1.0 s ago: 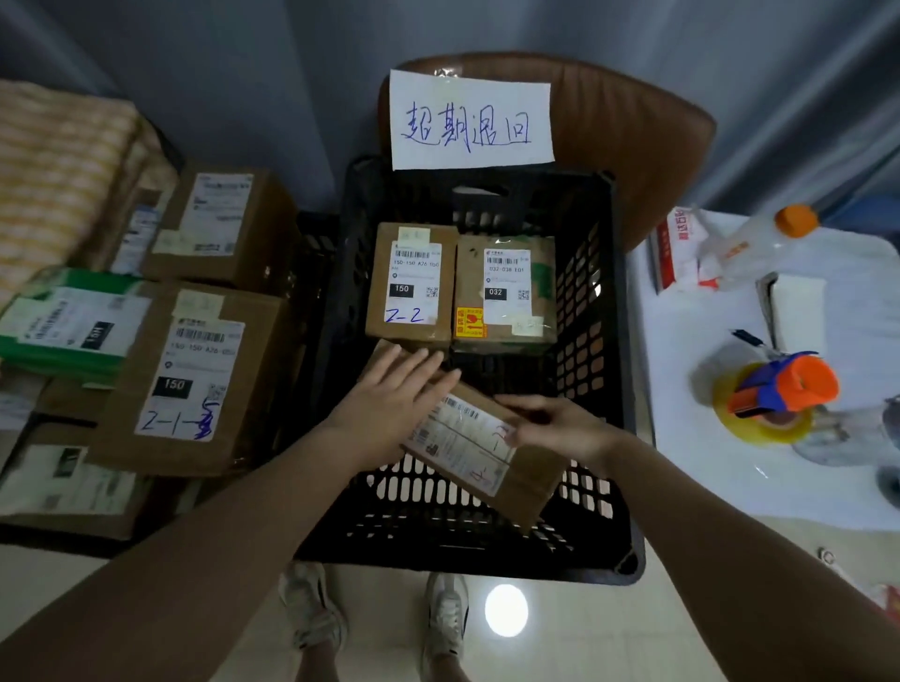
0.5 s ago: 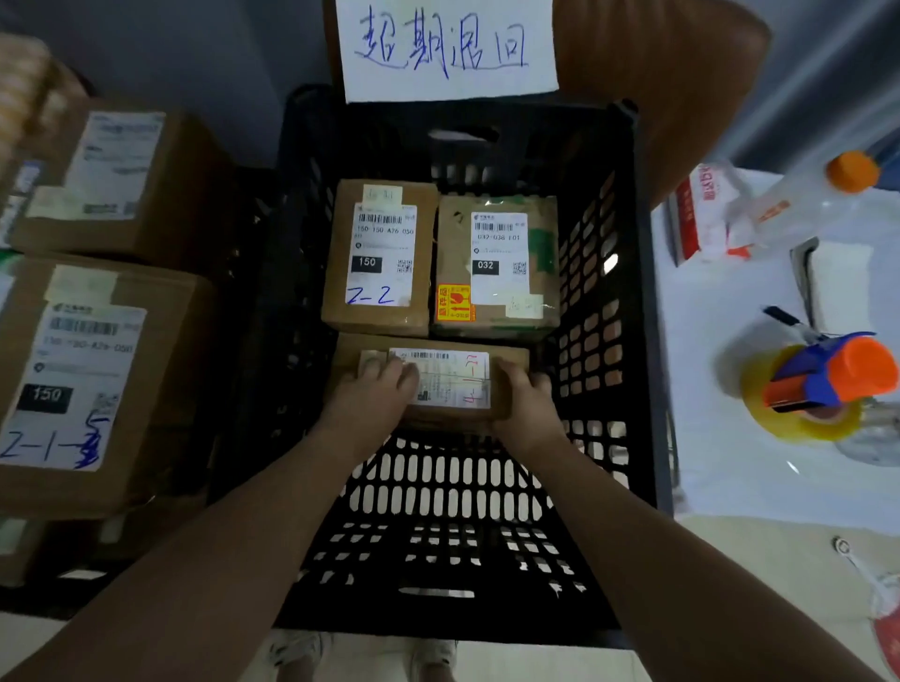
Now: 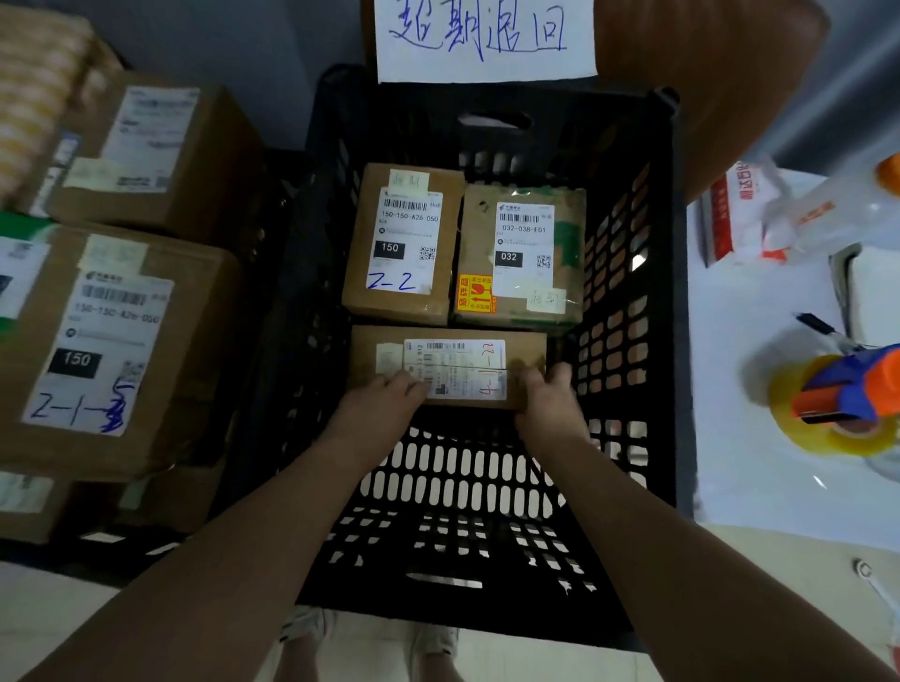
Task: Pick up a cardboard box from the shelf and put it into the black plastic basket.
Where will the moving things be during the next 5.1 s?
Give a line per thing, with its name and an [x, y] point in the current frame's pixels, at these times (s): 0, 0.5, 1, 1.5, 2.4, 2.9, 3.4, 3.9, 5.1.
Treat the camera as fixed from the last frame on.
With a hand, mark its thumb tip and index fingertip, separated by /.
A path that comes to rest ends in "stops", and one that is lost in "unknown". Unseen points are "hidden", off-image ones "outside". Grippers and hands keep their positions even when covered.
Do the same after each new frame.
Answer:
flat narrow cardboard box with red writing on label: [447, 367] [428, 384] hidden hidden hidden hidden hidden hidden hidden
left hand: [389, 414]/[424, 374] [285, 326]/[311, 286] unknown
right hand: [531, 414]/[523, 370] [454, 304]/[444, 257] unknown

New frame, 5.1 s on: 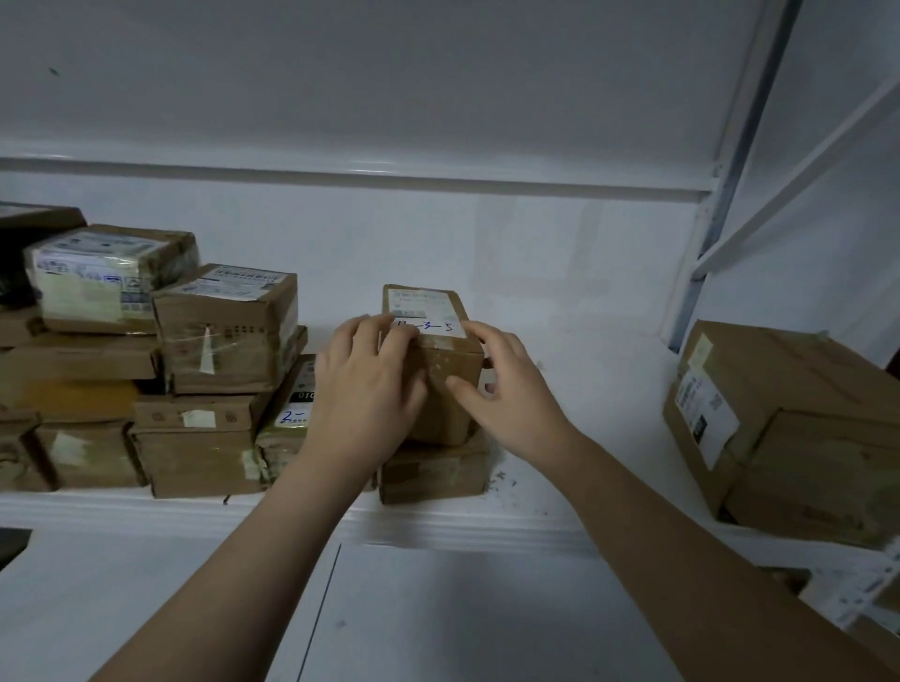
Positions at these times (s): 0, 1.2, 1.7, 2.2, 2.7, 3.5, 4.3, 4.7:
larger cardboard box labeled 032-038-E01: [787, 429] [803, 432] [807, 435] [792, 433] [675, 351] [701, 368] outside hidden
left hand: [417, 381]/[407, 340] [757, 401]/[763, 438] [732, 406]/[744, 415] [764, 417]/[773, 396] [704, 418]/[620, 363] [668, 431]/[632, 354] outside unknown
right hand: [448, 372]/[460, 316] [833, 398]/[850, 408] [776, 412]/[834, 421] [881, 432]/outside [783, 397]/[783, 357] [751, 470]/[831, 383] unknown

